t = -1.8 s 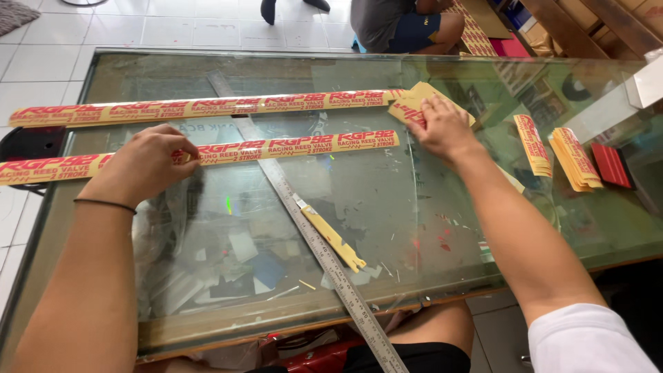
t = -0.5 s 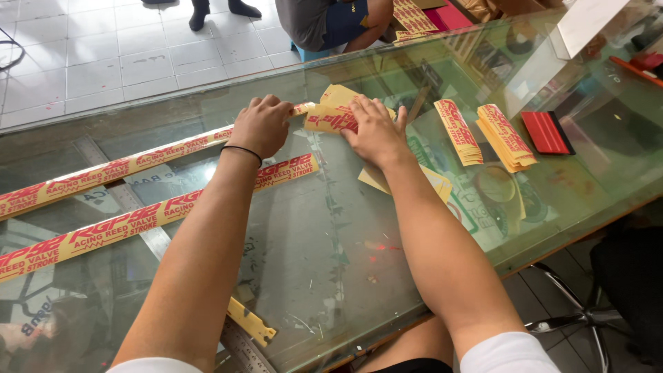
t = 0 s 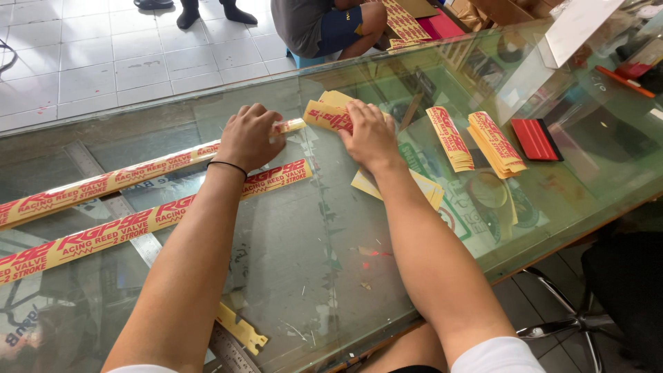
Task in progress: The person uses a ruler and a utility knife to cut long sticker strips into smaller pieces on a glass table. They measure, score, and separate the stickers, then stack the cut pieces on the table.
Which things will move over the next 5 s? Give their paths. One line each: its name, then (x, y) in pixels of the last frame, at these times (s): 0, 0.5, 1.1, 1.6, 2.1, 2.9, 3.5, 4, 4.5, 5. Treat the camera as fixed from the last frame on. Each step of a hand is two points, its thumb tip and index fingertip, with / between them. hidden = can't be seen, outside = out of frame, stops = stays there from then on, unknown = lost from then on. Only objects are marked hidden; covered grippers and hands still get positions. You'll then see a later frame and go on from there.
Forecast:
long steel ruler: (157, 264) (157, 264) (157, 264) (157, 264) (157, 264) (201, 313) (215, 341) (226, 349) (240, 334) (238, 248)
yellow utility knife: (236, 325) (236, 325) (236, 325) (236, 325) (214, 301) outside outside outside outside (216, 275)
long yellow RGP92 sticker strip: (129, 226) (129, 226) (129, 226) (129, 226) (125, 229) (123, 229) (145, 236) (147, 245) (138, 214) (154, 190)
bundle of long yellow sticker strips: (109, 181) (119, 180) (115, 183) (76, 193) stops
left hand: (282, 138)/(278, 121) (325, 143)/(321, 122) (314, 136)/(314, 104) (256, 182)/(251, 160) (130, 250)/(128, 231) (128, 251)/(124, 238) (140, 263)/(140, 254) (153, 273)/(152, 266) (140, 252)/(133, 246) (155, 231)/(154, 209)
right hand: (340, 130)/(348, 104) (341, 130)/(353, 106) (343, 127)/(355, 105) (291, 173)/(294, 152) (227, 309)/(238, 301) outside/(262, 365) outside/(266, 369) outside outside (214, 285)/(227, 248)

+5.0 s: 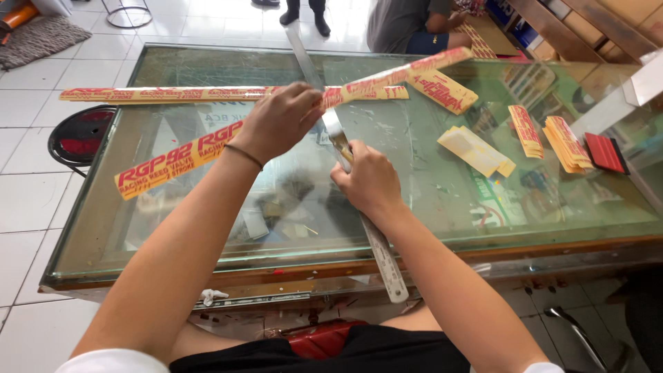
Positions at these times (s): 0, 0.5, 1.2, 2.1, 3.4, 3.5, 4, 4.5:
long steel ruler: (347, 161) (392, 145) (367, 134) (343, 165) (340, 158) stops
yellow utility knife: (348, 155) (395, 145) (376, 140) (376, 115) (373, 144) (378, 138) (383, 121) (381, 122)
long yellow RGP92 sticker strip: (290, 110) (217, 159) (206, 171) (215, 173) (227, 176) stops
left hand: (320, 112)/(322, 99) (248, 156)/(252, 148) (251, 164)/(252, 159) (342, 158)/(337, 135) stops
right hand: (339, 167)/(349, 149) (385, 151)/(398, 136) (363, 149)/(371, 137) (366, 119)/(368, 109) (370, 149)/(378, 144) (374, 139)/(380, 129) (379, 123)/(379, 121) (380, 128)/(375, 123)

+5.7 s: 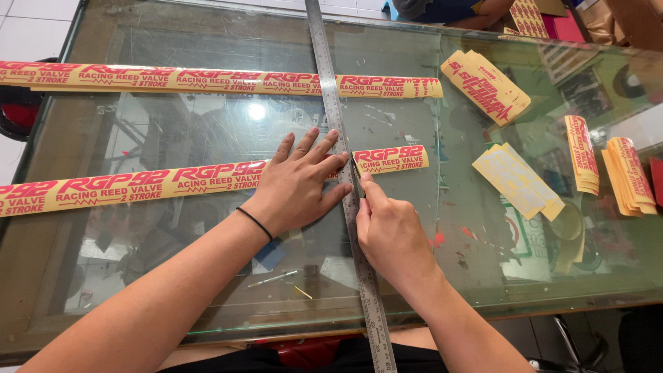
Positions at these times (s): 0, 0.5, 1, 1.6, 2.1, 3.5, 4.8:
long steel ruler: (346, 181) (349, 189) (349, 199) (346, 203) (344, 201) (334, 198) (335, 195)
yellow utility knife: (362, 178) (371, 203) (396, 151) (349, 205) (343, 207) (370, 177) (397, 169)
long yellow RGP92 sticker strip: (207, 179) (207, 177) (151, 185) (150, 181) (219, 185) (230, 185) (231, 184)
small RGP92 sticker: hidden (392, 164) (409, 156) (477, 168) stops
left hand: (349, 188)/(346, 159) (348, 189)/(345, 159) (350, 189)/(342, 147) (252, 161)/(245, 155) (307, 181)/(308, 180) (335, 202)/(327, 159) (336, 203)/(335, 164)
right hand: (364, 204)/(358, 183) (375, 237)/(372, 205) (396, 165)/(399, 147) (335, 222)/(356, 200) (337, 224)/(354, 199) (365, 187)/(369, 176) (392, 182)/(392, 164)

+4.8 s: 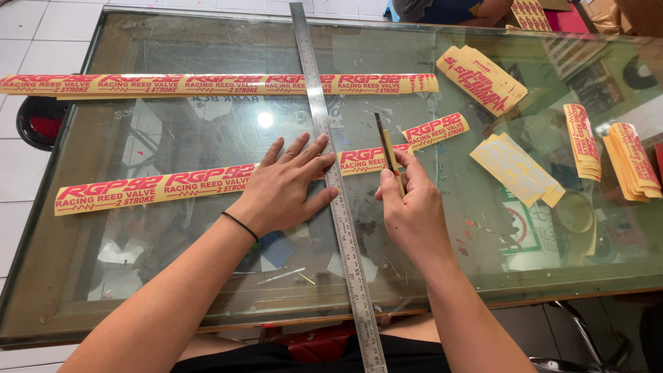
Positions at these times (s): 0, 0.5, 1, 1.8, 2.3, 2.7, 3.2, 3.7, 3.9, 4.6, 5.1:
long steel ruler: (336, 186) (335, 184) (335, 185) (337, 189) (336, 194) (334, 198) (326, 201) (315, 204) (314, 198) (313, 190) (313, 190)
yellow utility knife: (392, 157) (370, 175) (344, 169) (356, 199) (390, 143) (341, 210) (333, 215) (350, 178) (350, 179) (360, 174) (365, 166)
long yellow RGP92 sticker strip: (236, 178) (236, 178) (233, 178) (197, 183) (204, 183) (230, 181) (269, 173) stops
small RGP92 sticker: hidden hidden hidden (380, 161) (405, 151) (417, 152) stops
left hand: (336, 194)/(334, 157) (336, 192)/(334, 160) (335, 192)/(332, 161) (338, 190)/(332, 160) (338, 189)/(334, 144) (271, 152)/(258, 147) (284, 170)/(277, 163) (313, 197)/(306, 159) stops
right hand: (387, 170)/(388, 154) (371, 186)/(367, 165) (353, 186)/(346, 166) (360, 232)/(358, 202) (387, 157)/(394, 154) (318, 232)/(354, 211) (319, 234)/(346, 207) (353, 191)/(352, 171) (351, 190)/(353, 172) (353, 185)/(353, 172) (352, 175)/(351, 165)

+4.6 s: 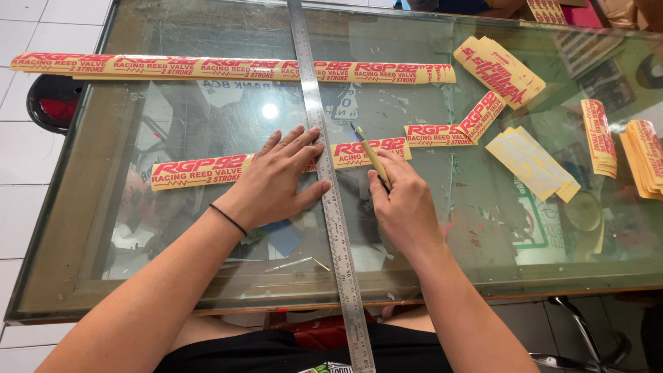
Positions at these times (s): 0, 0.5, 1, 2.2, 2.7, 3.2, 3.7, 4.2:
yellow utility knife: (376, 163) (383, 154) (365, 161) (340, 168) (350, 194) (379, 144) (343, 198) (337, 200)
long yellow RGP92 sticker strip: (282, 163) (282, 162) (281, 162) (279, 163) (239, 167) (234, 166) (240, 170) (300, 158)
small RGP92 sticker: hidden hidden hidden hidden (373, 154) (395, 138) (400, 139) (400, 139)
left hand: (328, 187)/(323, 149) (329, 187)/(324, 150) (330, 186)/(325, 149) (331, 185)/(325, 149) (332, 184)/(324, 148) (332, 184)/(323, 146) (264, 128)/(260, 114) (277, 164)/(277, 163)
right hand: (369, 174)/(369, 160) (369, 163)/(368, 153) (366, 173)/(366, 152) (347, 192)/(341, 171) (357, 224)/(353, 198) (374, 156)/(384, 148) (320, 227)/(348, 202) (327, 224)/(344, 203)

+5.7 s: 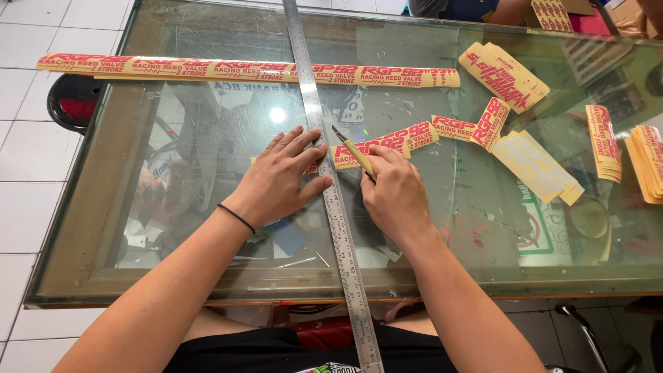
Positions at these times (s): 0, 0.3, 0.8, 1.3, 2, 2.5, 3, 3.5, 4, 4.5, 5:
yellow utility knife: (360, 160) (360, 159) (375, 157) (387, 154) (360, 159) (343, 166) (338, 171) (350, 196) (374, 214) stops
long yellow RGP92 sticker strip: (316, 163) (316, 164) (316, 164) (314, 164) (315, 164) (314, 163) (314, 164) (294, 163) (297, 168) (284, 159) (277, 154)
left hand: (331, 180)/(326, 151) (332, 180)/(327, 151) (332, 181)/(327, 151) (329, 180)/(322, 149) (330, 181)/(325, 149) (331, 180)/(325, 157) (332, 180)/(326, 158) (333, 178)/(328, 152) (295, 154)/(290, 117) (279, 165)/(275, 154) (275, 163)/(277, 144)
right hand: (365, 173)/(363, 164) (364, 172)/(363, 163) (369, 163)/(364, 159) (380, 164)/(379, 150) (364, 175)/(358, 151) (350, 179)/(344, 157) (345, 193)/(340, 171) (360, 230)/(352, 200) (372, 192)/(370, 173) (379, 165)/(380, 150) (387, 161)/(380, 137)

